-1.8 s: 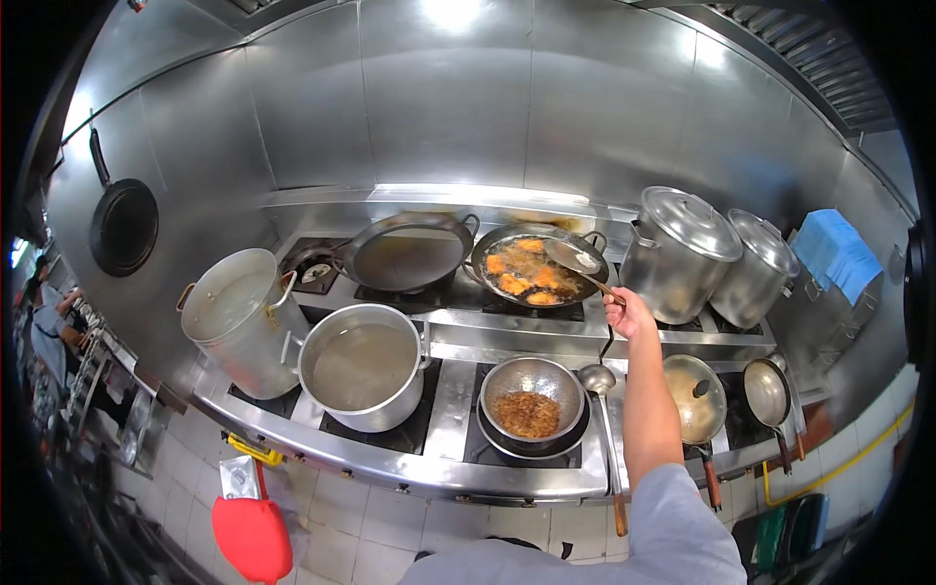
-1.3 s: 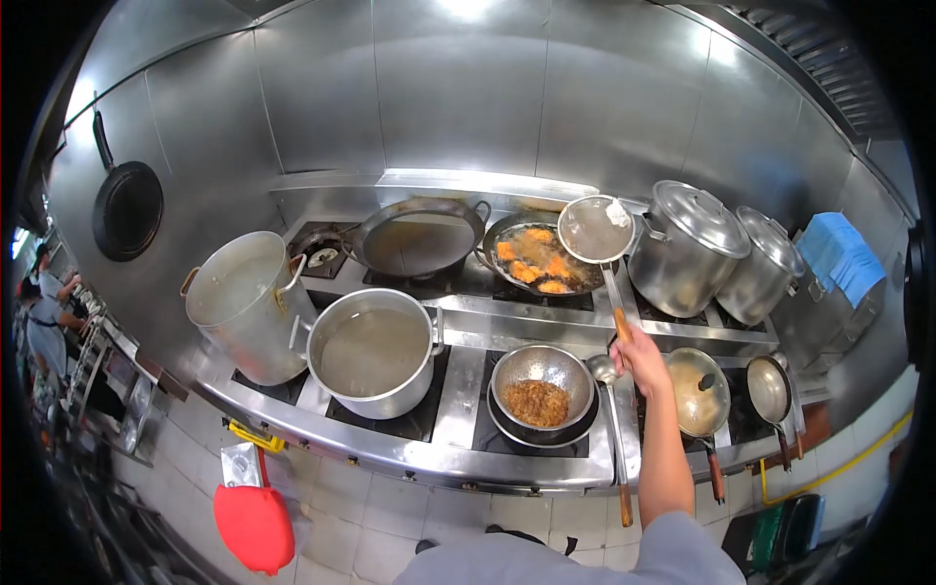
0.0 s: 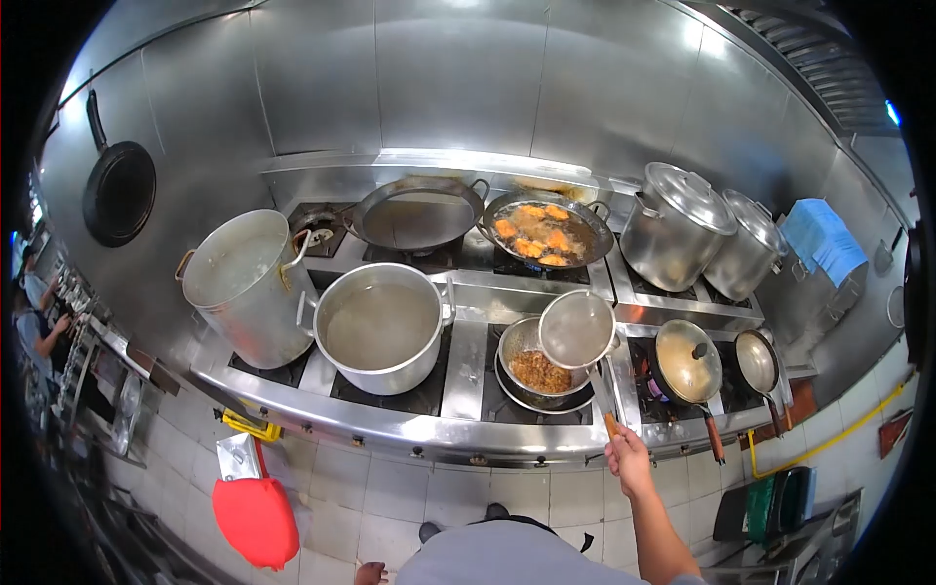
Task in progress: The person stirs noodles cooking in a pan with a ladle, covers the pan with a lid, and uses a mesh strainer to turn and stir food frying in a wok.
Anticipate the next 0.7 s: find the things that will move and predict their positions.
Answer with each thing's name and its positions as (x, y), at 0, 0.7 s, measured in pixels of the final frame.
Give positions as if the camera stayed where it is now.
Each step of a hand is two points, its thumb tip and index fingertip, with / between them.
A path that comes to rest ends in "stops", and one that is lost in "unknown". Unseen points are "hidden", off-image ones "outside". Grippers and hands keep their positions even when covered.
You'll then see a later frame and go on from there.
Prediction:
mesh strainer with wooden handle: (578, 332) (606, 213)
right hand: (615, 433)/(612, 423) (647, 303)/(647, 284)

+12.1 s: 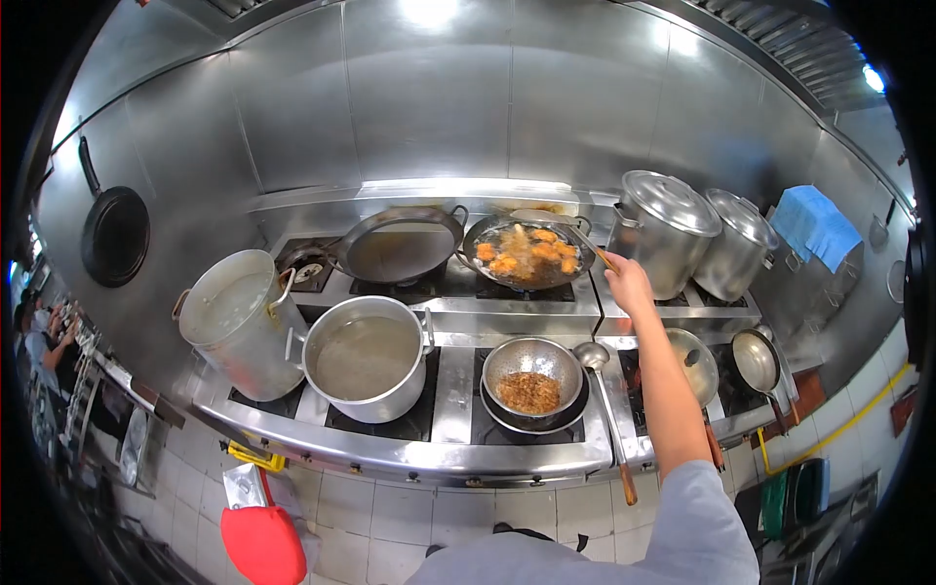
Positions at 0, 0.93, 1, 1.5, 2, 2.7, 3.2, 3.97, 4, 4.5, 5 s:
mesh strainer with wooden handle: (553, 219) (519, 225) (522, 223) (545, 212) (570, 330) (529, 373) stops
left hand: (386, 584)/(386, 584) outside outside (395, 584)/outside (395, 568)/(396, 568) (400, 555)/(400, 554) (396, 571)/(396, 571) (379, 563)/(378, 563) (378, 561)/(377, 560) outside outside
right hand: (610, 271)/(608, 252) (564, 246)/(561, 236) (566, 247)/(563, 236) (613, 273)/(613, 263) (577, 448)/(579, 434) (579, 468)/(556, 466) (534, 533)/(536, 534) (513, 557)/(516, 558) (519, 557)/(522, 559) (547, 571)/(547, 571) outside

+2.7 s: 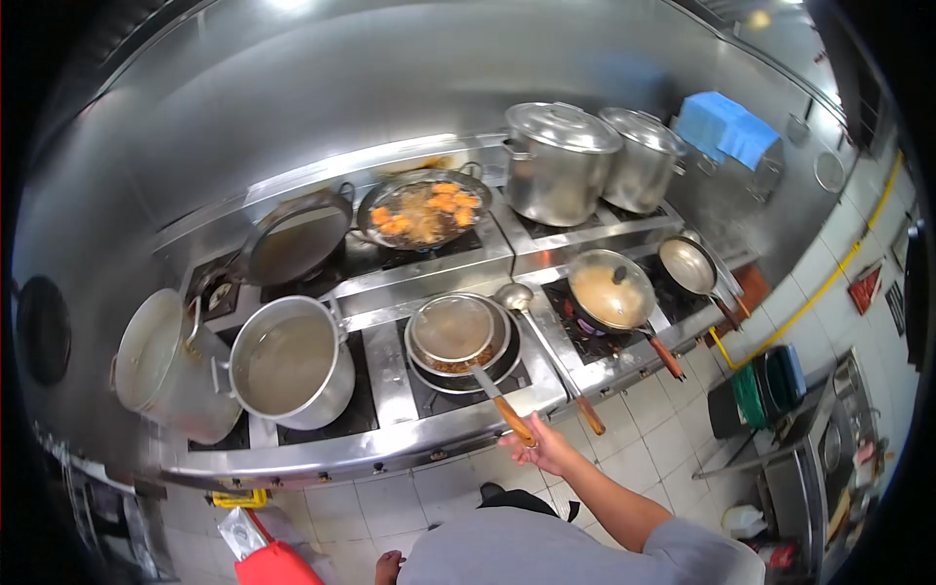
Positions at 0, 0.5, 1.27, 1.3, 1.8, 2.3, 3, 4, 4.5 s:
left hand: (399, 549)/(399, 548) (403, 566)/(403, 566) (385, 564)/(385, 564) (383, 562)/(383, 561) outside outside outside outside outside
right hand: (530, 415)/(507, 419) (515, 488)/(518, 488) (505, 518)/(508, 517) (510, 516)/(514, 517) (544, 521)/(543, 521) (560, 536)/(560, 534) (510, 578)/(511, 576) outside (499, 584)/(502, 578)

